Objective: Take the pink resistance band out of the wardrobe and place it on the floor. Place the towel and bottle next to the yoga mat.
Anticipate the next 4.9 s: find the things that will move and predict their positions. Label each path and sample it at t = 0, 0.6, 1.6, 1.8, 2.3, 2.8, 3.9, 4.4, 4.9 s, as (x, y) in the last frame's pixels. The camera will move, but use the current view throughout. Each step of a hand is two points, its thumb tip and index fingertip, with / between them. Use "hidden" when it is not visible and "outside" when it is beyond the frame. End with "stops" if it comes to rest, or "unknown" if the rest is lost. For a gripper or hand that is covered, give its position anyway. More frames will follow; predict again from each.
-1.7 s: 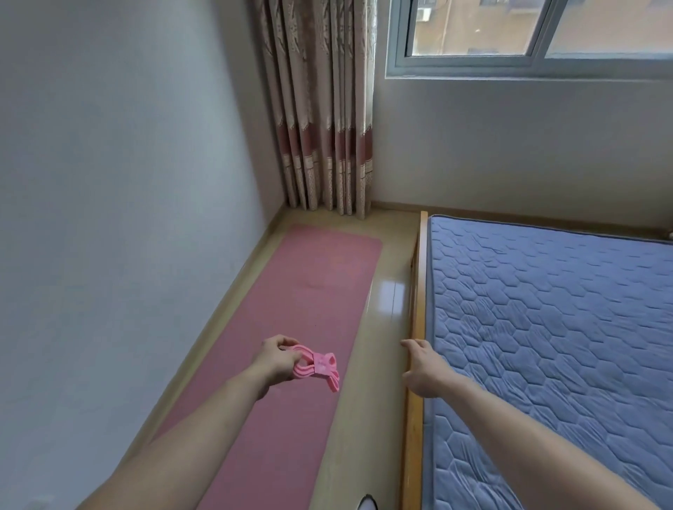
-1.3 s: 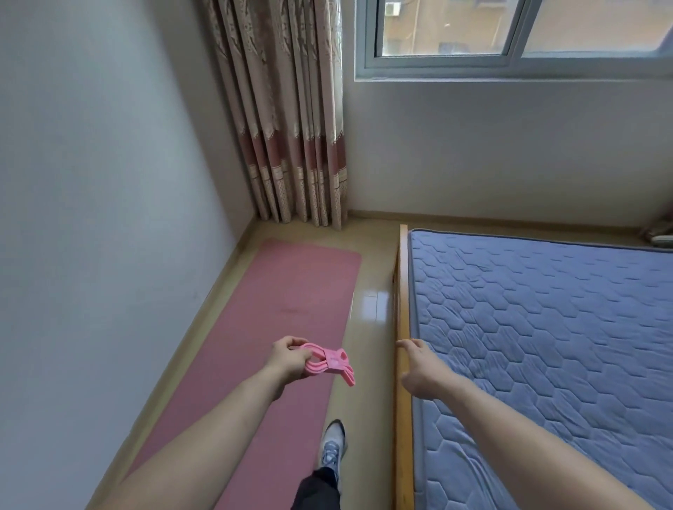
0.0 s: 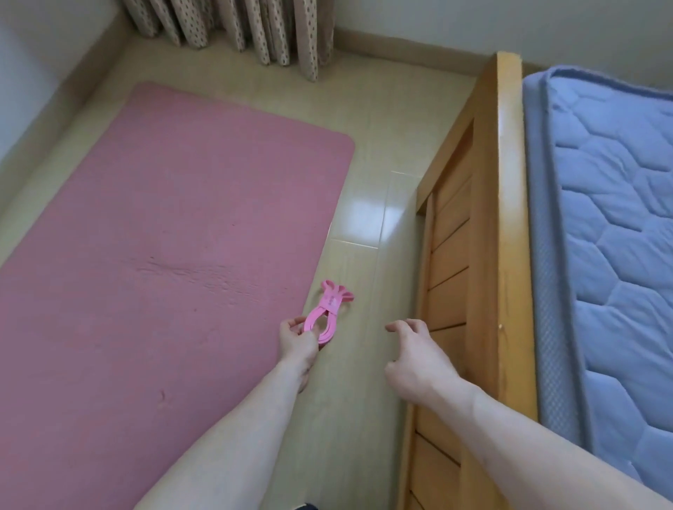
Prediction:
left hand: (322, 328)/(308, 322) (297, 380)/(291, 353) unknown
right hand: (400, 364)/(390, 325) (398, 427)/(385, 368) unknown

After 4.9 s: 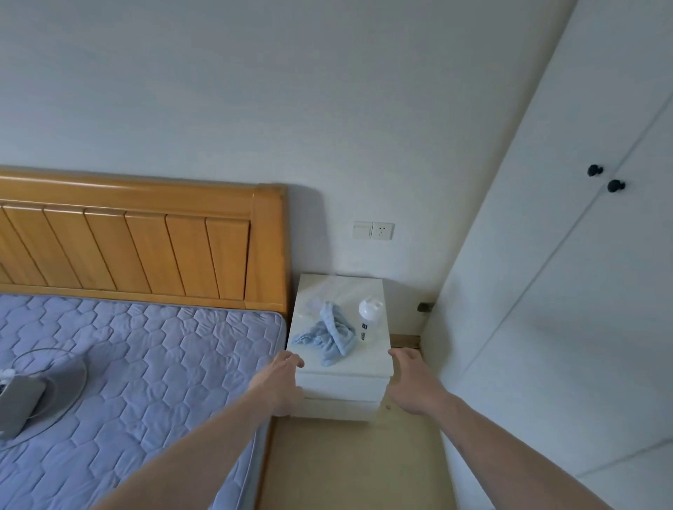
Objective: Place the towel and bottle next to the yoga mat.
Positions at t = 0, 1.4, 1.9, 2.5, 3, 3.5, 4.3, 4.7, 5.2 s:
light blue towel: (329, 334) (330, 327) (334, 334) outside outside hidden hidden hidden hidden
clear bottle with white lid: (369, 319) (368, 320) (360, 318) (236, 477) outside hidden hidden hidden hidden
left hand: (296, 388)/(302, 363) (340, 327)/(334, 323) (324, 327)/(322, 315) outside unknown
right hand: (390, 387)/(391, 351) (369, 317)/(364, 295) (365, 318)/(352, 295) (260, 506)/(211, 466) unknown

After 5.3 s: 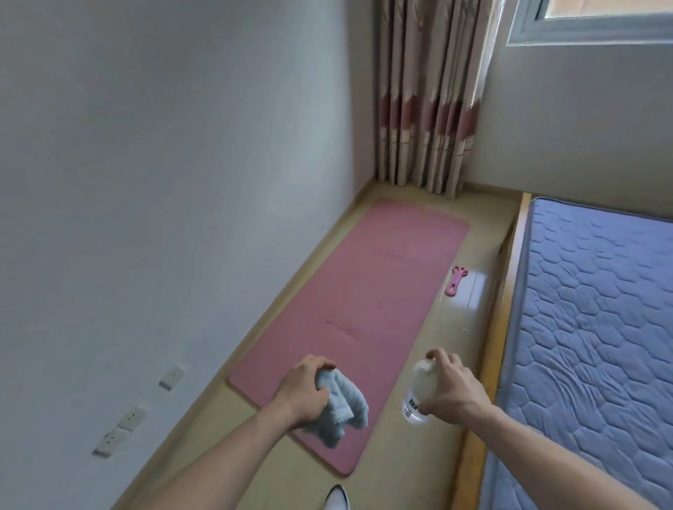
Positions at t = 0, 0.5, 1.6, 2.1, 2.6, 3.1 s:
light blue towel: (339, 406) (382, 328) (470, 274) (465, 292) (460, 304) (460, 304)
clear bottle with white lid: (421, 392) (442, 324) (508, 252) (474, 288) (465, 307) (451, 321)
left hand: (319, 388)/(335, 369) (370, 296)/(386, 290) (469, 242)/(478, 248) (464, 271)/(473, 273) (437, 287)/(441, 291) (420, 297)/(426, 302)
right hand: (419, 410)/(426, 360) (435, 336)/(459, 305) (504, 258)/(516, 246) (473, 294)/(480, 282) (462, 313)/(471, 302) (449, 328)/(457, 317)

